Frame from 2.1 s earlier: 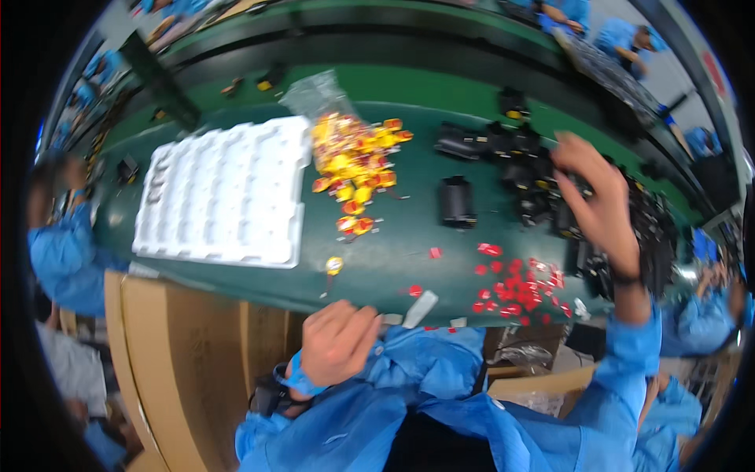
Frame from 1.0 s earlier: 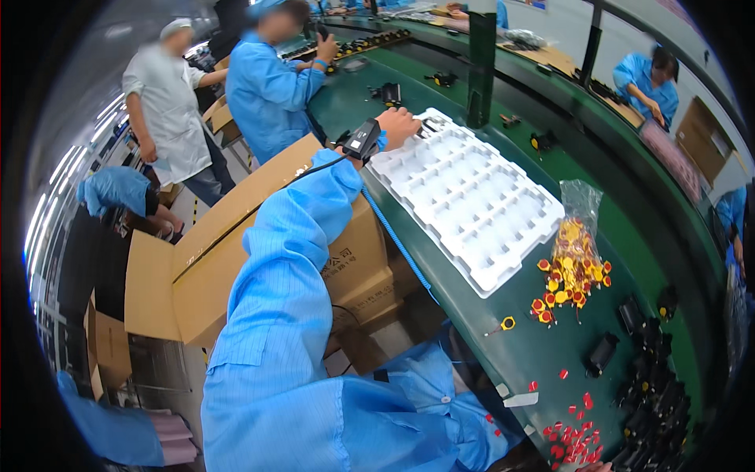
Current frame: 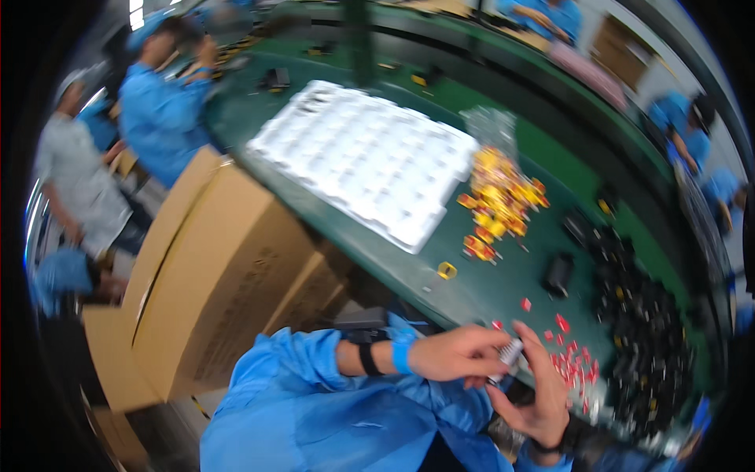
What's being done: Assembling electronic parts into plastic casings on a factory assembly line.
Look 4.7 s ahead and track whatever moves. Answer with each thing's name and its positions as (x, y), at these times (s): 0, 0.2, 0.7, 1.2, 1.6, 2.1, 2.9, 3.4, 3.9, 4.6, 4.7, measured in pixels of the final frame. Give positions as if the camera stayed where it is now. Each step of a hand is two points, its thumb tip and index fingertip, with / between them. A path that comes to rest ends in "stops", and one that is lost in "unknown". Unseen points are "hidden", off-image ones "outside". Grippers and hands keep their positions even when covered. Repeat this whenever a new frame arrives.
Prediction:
small metal and black part: (507, 358) (517, 355) (524, 349) (569, 319) (580, 165) (548, 162) (568, 168) stops
white protective wrapper: (508, 355) (501, 361) (503, 360) (461, 353) (409, 352) (407, 336) (479, 411) hidden hidden hidden hidden
yellow disc with wire: (446, 270) (446, 270) (446, 270) (446, 270) (446, 270) (446, 270) (446, 270) (446, 270) (496, 291) (563, 368) (572, 358)
left hand: (506, 370)/(509, 365) (504, 364)/(513, 359) (502, 374)/(507, 365) (469, 367)/(453, 372) (419, 364)/(408, 372) (417, 345)/(407, 354) (459, 395)/(466, 388) (434, 273)/(425, 263) (476, 300)/(477, 294) (534, 339)/(548, 324) (554, 305)/(569, 289)
right hand: (492, 386)/(523, 337) (493, 382)/(525, 329) (506, 382)/(517, 342) (549, 342)/(573, 284) (587, 154)/(579, 158) (555, 169)/(550, 160) (494, 423)/(502, 420) (511, 416)/(516, 410) (488, 378)/(494, 371) (549, 370)/(558, 364) (559, 365)/(562, 364)

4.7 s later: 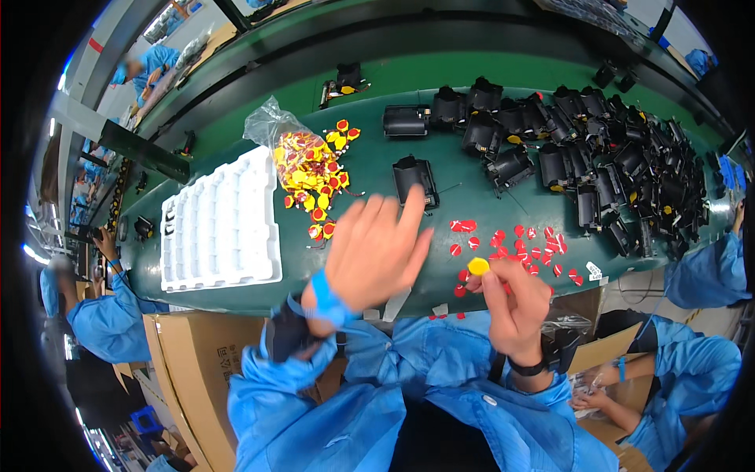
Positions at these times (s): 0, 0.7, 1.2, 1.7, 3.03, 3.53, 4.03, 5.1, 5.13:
yellow disc with wire: (478, 267) (416, 286) (428, 290) (420, 315) (450, 70) (386, 77) stops
black plastic casing: (414, 181) (406, 259) (408, 264) (425, 283) (454, 58) (390, 66) stops
left hand: (419, 225)/(418, 198) (411, 297)/(414, 273) (410, 307)/(414, 285) (405, 318)/(408, 306) (179, 235)/(179, 233) (172, 244)/(171, 245) (181, 208)/(174, 200) (386, 316)/(377, 302) (385, 317)/(376, 305)
right hand: (481, 277)/(482, 274) (429, 287)/(430, 286) (429, 295)/(436, 295) (423, 315)/(419, 251) (458, 63)/(436, 28) (483, 320)/(462, 305) (452, 322)/(454, 318) (394, 334)/(399, 317) (395, 333)/(400, 319)

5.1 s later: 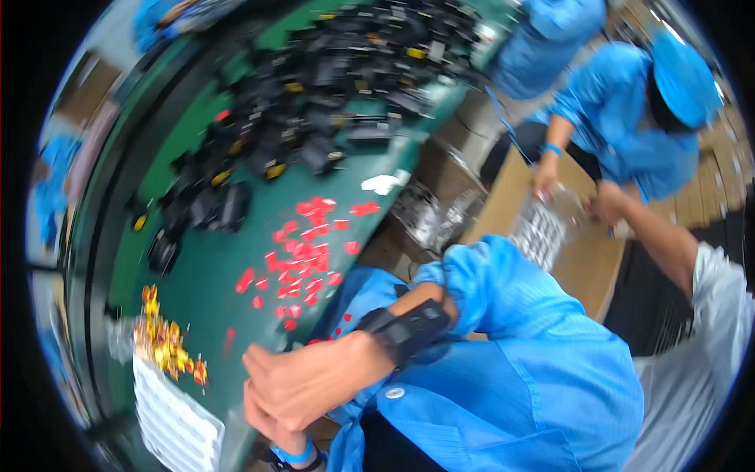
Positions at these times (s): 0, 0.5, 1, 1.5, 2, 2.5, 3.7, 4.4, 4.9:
small metal and black part: hidden (328, 379) (234, 258) (126, 293) stops
white protective wrapper: hidden (288, 412) (275, 395) (276, 401) hidden hidden hidden hidden hidden
yellow disc with wire: hidden hidden hidden hidden hidden (178, 367) (223, 370) (323, 217) (313, 224)
left hand: (279, 389)/(271, 385) (303, 387)/(274, 372) (282, 397)/(274, 389) (281, 409)/(284, 397) (305, 386)/(293, 378) (185, 374)/(182, 377) (230, 384)/(239, 384) (279, 316)/(272, 327) (252, 311)/(243, 315)
right hand: (298, 392)/(281, 385) (286, 385)/(274, 375) (185, 315)/(145, 307) (174, 317)/(169, 310) (440, 208)/(439, 203) (386, 330)/(378, 328) (216, 364)/(236, 373) (327, 207)/(337, 229) (322, 221)/(319, 227)

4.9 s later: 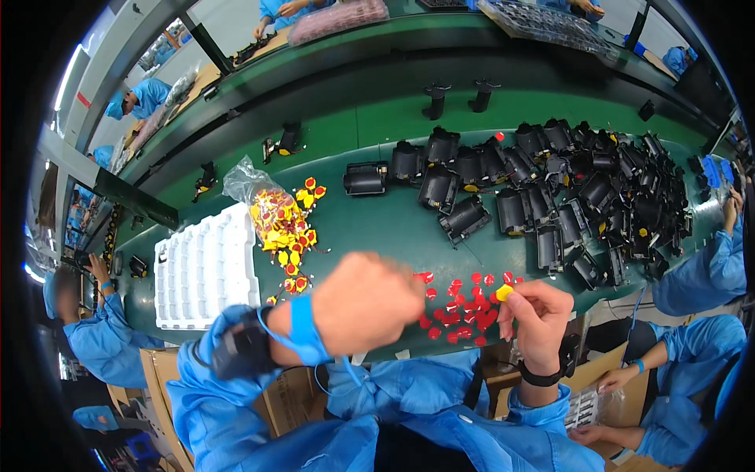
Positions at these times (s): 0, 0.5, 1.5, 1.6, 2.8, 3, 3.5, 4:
yellow disc with wire: (504, 293) (469, 305) (367, 323) (367, 324) hidden hidden (316, 145) (316, 145)
black plastic casing: (436, 100) (433, 98) (347, 294) (347, 293) (336, 258) (358, 101) (312, 133) (312, 133)
small metal and black part: (163, 256) (163, 256) (163, 256) (163, 256) (163, 256) (163, 256) (166, 254) (148, 242)
left hand: (403, 303)/(394, 298) (447, 110)/(433, 103) (359, 341)/(357, 316) (358, 342)/(357, 318) (321, 347)/(316, 314) (258, 330)/(250, 315) (162, 268)/(164, 253) (153, 252)/(148, 248)
right hand: (511, 297)/(506, 299) (473, 316)/(477, 313) (376, 325)/(388, 326) (376, 326)/(388, 327) (359, 264)/(318, 217) (360, 122)/(352, 88) (347, 147)/(309, 114) (405, 349)/(382, 334)

